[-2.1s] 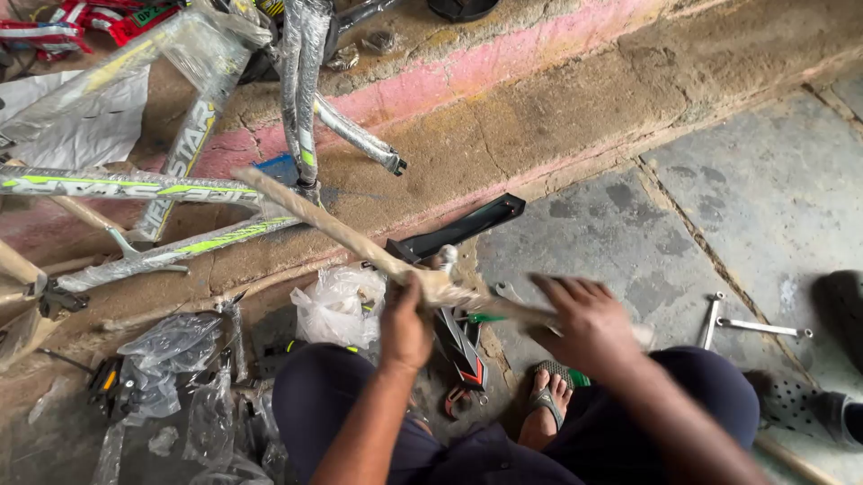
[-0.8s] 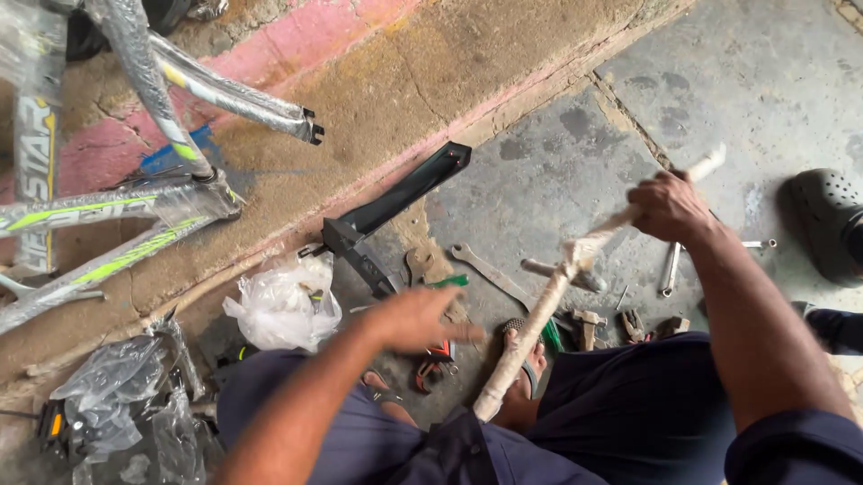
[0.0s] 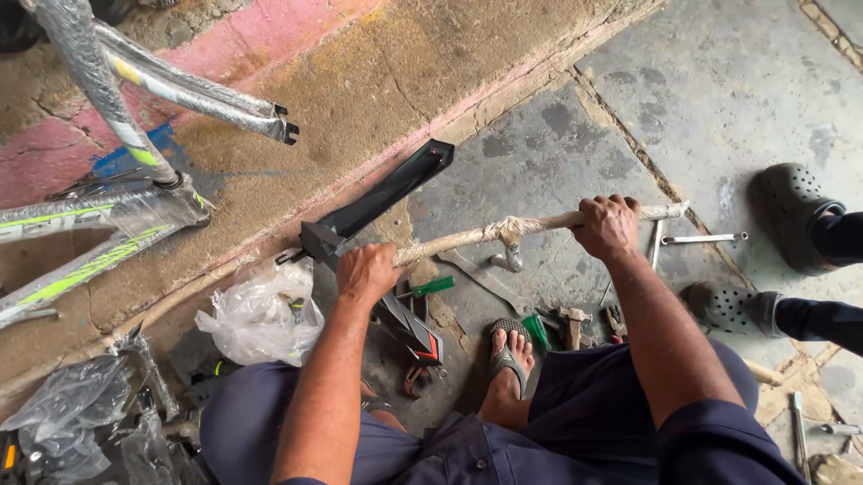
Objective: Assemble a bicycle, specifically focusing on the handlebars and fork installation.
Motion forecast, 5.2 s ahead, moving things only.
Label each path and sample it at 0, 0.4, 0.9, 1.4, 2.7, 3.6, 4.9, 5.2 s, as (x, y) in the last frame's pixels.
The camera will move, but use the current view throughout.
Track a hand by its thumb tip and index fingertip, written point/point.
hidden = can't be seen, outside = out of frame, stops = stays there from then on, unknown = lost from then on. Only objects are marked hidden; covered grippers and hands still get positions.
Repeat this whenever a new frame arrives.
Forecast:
paper-wrapped handlebar with stem: (508, 229) (510, 226) (582, 344) (545, 421) (510, 290) outside outside outside
left hand: (405, 268)/(388, 262) (416, 274)/(391, 267) (414, 382)/(388, 367) (403, 372)/(386, 380) (487, 342)/(472, 345) unknown
right hand: (569, 225)/(581, 218) (545, 237)/(558, 235) (594, 311)/(558, 302) (498, 472)/(498, 466) (558, 479)/(634, 436) outside/(521, 416) (570, 405)/(584, 345) outside/(628, 394)

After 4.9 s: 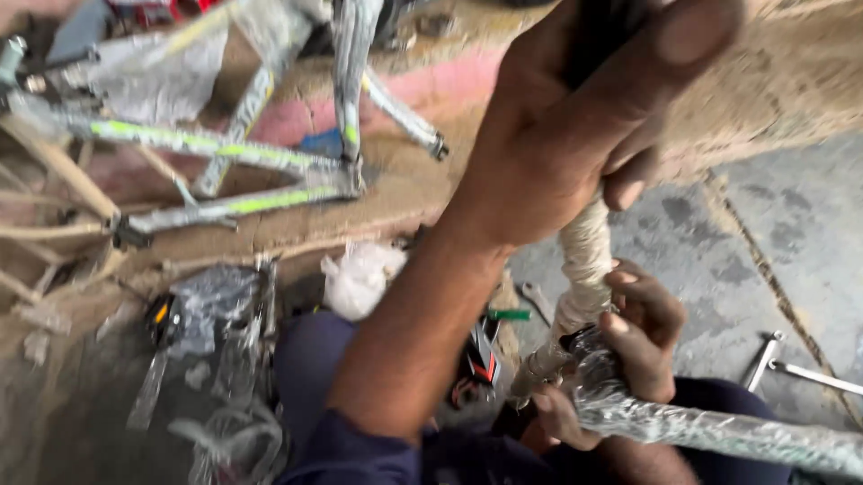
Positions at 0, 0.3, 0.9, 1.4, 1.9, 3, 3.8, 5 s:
paper-wrapped handlebar with stem: (580, 323) (575, 320) (576, 263) (474, 273) (388, 314) (382, 335) (383, 335) (397, 338)
left hand: (654, 64)/(683, 64) (675, 131)/(712, 147) (598, 170)/(609, 168) (444, 248)/(476, 256) (371, 344)/(356, 331) (378, 334)/(373, 329) (385, 335)/(384, 322) (380, 332)/(370, 318)
right hand: (595, 321)/(620, 283) (617, 377)/(642, 315) (522, 294)/(570, 260) (483, 306)/(490, 266) (403, 333)/(403, 315) (399, 346)/(390, 335) (406, 355)/(383, 337) (411, 354)/(414, 344)

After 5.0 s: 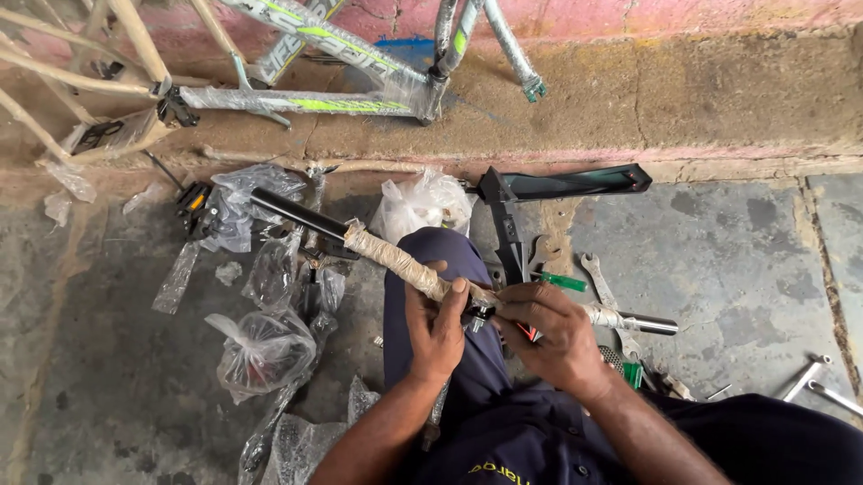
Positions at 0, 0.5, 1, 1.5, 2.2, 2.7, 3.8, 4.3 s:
paper-wrapped handlebar with stem: (479, 299) (478, 291) (476, 292) (477, 292) (477, 292) (478, 292) (426, 287) (436, 282)
left hand: (457, 287)/(444, 268) (470, 294)/(452, 264) (455, 292)/(450, 261) (465, 294)/(457, 258) (473, 295)/(456, 257) (461, 288)/(454, 258) (408, 295)/(408, 258) (430, 292)/(423, 263)
right hand: (495, 322)/(504, 312) (498, 318)/(500, 297) (499, 319)/(503, 300) (503, 319)/(485, 296) (495, 302)/(495, 282) (507, 321)/(496, 311) (463, 308)/(436, 290) (471, 323)/(465, 310)

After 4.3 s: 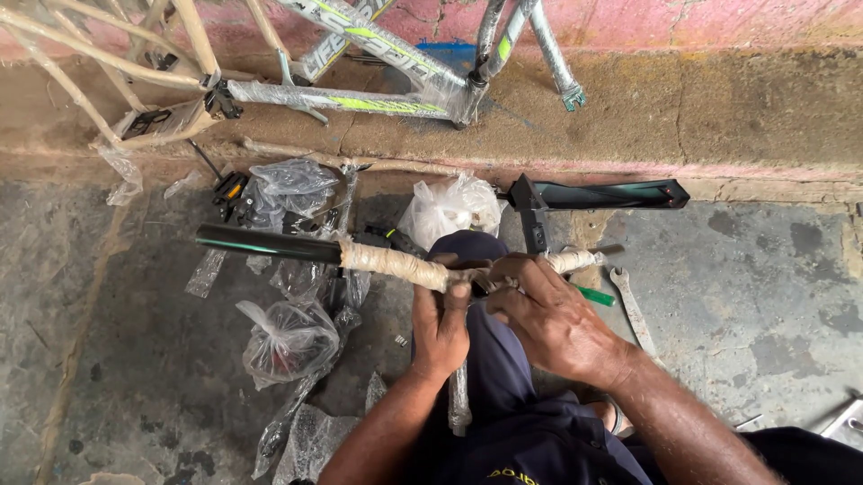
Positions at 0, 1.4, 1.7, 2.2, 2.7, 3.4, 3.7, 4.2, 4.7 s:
paper-wrapped handlebar with stem: (467, 278) (461, 281) (460, 283) (456, 286) (487, 275) (610, 279) stops
left hand: (461, 287)/(455, 259) (445, 275)/(437, 273) (442, 278)/(435, 274) (433, 281)/(432, 273) (504, 305)/(488, 258) (610, 303)/(602, 285) (611, 302)/(605, 282) (614, 286)/(609, 267) (616, 297)/(611, 276)
right hand: (499, 319)/(494, 306) (487, 292)/(496, 263) (490, 290)/(495, 263) (482, 293)/(484, 261) (524, 275)/(527, 254) (610, 351)/(624, 348) (622, 359)/(633, 358) (507, 436)/(510, 407) (575, 381)/(566, 367)

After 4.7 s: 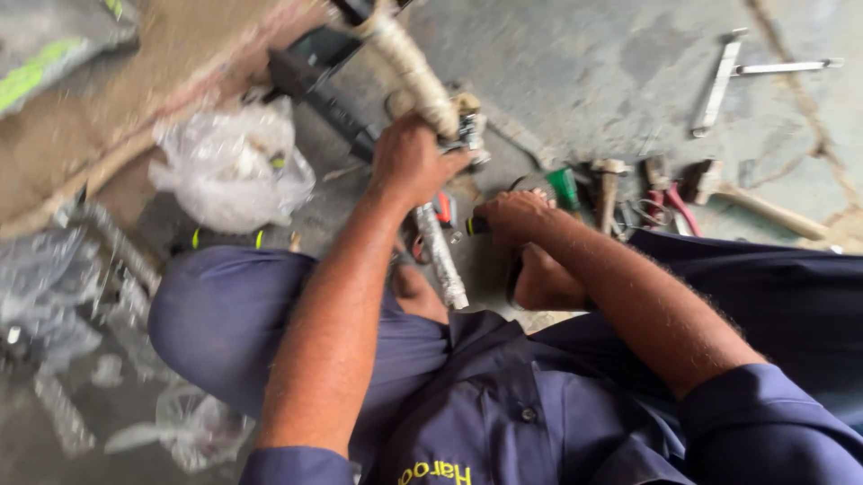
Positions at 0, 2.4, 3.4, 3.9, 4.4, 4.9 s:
paper-wrapped handlebar with stem: (456, 124) (470, 143) (479, 188) (483, 69) (512, 98) (537, 103)
long silver ring spanner: (786, 67) outside hidden hidden (572, 125) (604, 181)
left hand: (474, 152)/(453, 127) (472, 176)/(460, 136) (732, 69)/(717, 14) outside (723, 33)/outside (549, 141)/(526, 107)
right hand: (498, 235)/(482, 224) outside (511, 170)/(515, 141) unknown

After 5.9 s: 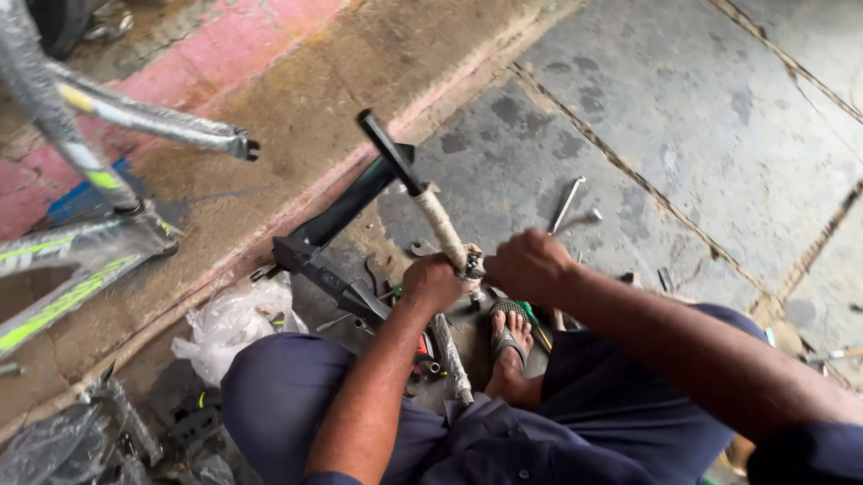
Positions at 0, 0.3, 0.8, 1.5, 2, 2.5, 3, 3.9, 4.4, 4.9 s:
paper-wrapped handlebar with stem: (467, 264) (466, 263) (464, 270) (460, 268) (422, 265) (425, 281) (418, 285) (411, 276) (412, 288) (415, 281)
long silver ring spanner: (542, 242) (517, 301) (546, 262) (545, 279) (573, 310) (558, 301) (488, 323) (667, 205) (742, 257) (692, 252)
left hand: (471, 285)/(456, 271) (472, 284)/(455, 272) (467, 287)/(452, 281) (472, 287)/(451, 277) (383, 287)/(446, 243) (372, 290)/(427, 262) (371, 297)/(422, 266) (369, 296)/(413, 260) (366, 297)/(413, 263) (378, 291)/(415, 266)
right hand: (488, 282)/(507, 269) (484, 290)/(495, 296) (486, 286)/(510, 283) (503, 302)/(511, 299) (577, 301)/(561, 295) (551, 327)/(547, 295) (520, 339)/(511, 315) (625, 296)/(626, 257) (732, 265)/(697, 235) (610, 281)/(611, 275)

